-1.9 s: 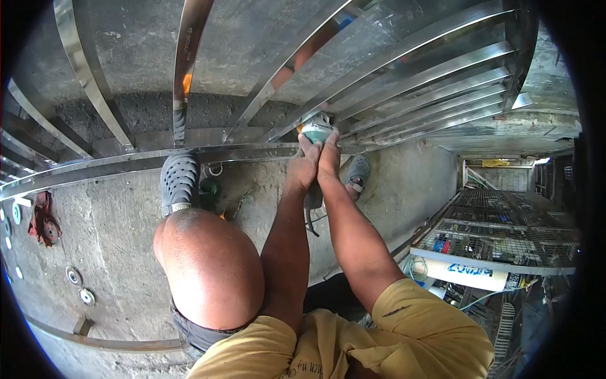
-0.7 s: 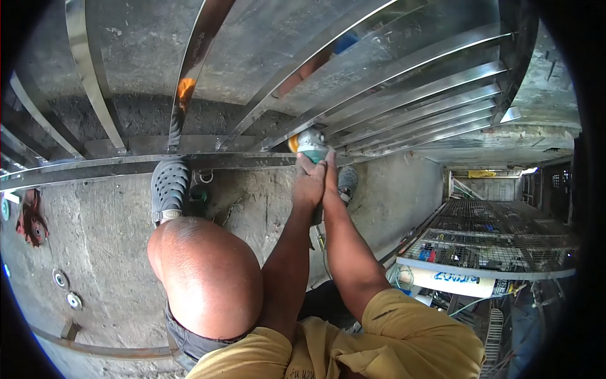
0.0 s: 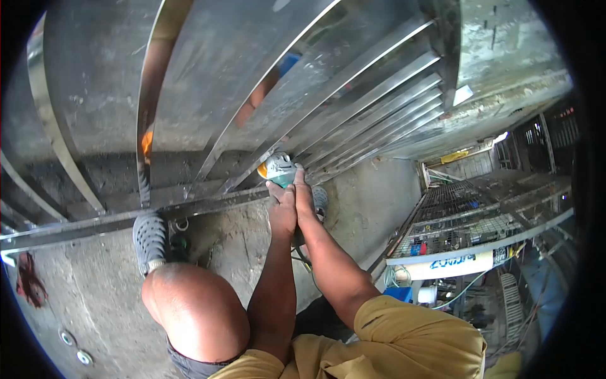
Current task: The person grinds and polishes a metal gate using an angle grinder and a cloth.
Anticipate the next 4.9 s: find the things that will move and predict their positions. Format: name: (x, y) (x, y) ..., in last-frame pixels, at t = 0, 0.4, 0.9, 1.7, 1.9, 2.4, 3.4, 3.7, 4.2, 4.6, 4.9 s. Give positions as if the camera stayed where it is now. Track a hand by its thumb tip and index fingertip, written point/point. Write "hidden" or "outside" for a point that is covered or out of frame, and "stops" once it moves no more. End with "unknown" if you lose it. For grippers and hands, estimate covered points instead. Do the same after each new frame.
green and silver angle grinder: (283, 180) (398, 107) (436, 82) (436, 144) (409, 158) (419, 114) (394, 128) (333, 161) (362, 150) (319, 166) (302, 180)
left hand: (289, 184)/(275, 184) (409, 119)/(383, 117) (445, 89)/(454, 103) (445, 158)/(429, 161) (416, 168)/(405, 173) (417, 124)/(409, 130) (396, 137)/(384, 143) (332, 164)/(330, 174) (363, 157)/(350, 166) (323, 169)/(306, 173) (307, 181)/(297, 191)
right hand: (271, 185)/(298, 166) (383, 112)/(417, 92) (434, 91)/(455, 62) (422, 147)/(456, 128) (396, 161)/(426, 143) (403, 119)/(432, 104) (377, 133)/(409, 120) (321, 166)/(345, 148) (342, 154)/(368, 141) (306, 169)/(328, 154) (297, 181)/(312, 171)

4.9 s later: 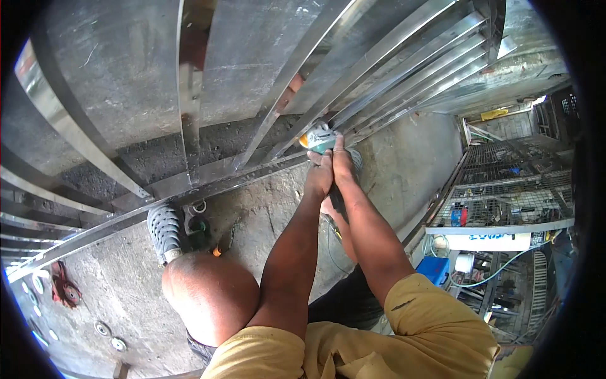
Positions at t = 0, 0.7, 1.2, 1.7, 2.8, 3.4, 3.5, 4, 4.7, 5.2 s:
green and silver angle grinder: (324, 148) (332, 151) (325, 146) (324, 143) (316, 154) (314, 145) (317, 153) (326, 171) (276, 180) (242, 186)
left hand: (327, 151)/(319, 161) (330, 158)/(320, 156) (313, 150)/(333, 153) (318, 146)/(334, 146) (323, 155)/(310, 166) (317, 143)/(304, 150) (319, 148)/(305, 155) (329, 166)/(318, 174) (278, 186)/(271, 198) unknown
right hand: (318, 150)/(336, 136) (316, 156)/(345, 135) (323, 153)/(340, 131) (327, 149)/(340, 123) (317, 150)/(321, 153) (327, 135)/(318, 150) (331, 139)/(320, 154) (339, 155)/(328, 169) (267, 185)/(288, 169) (244, 201)/(257, 177)

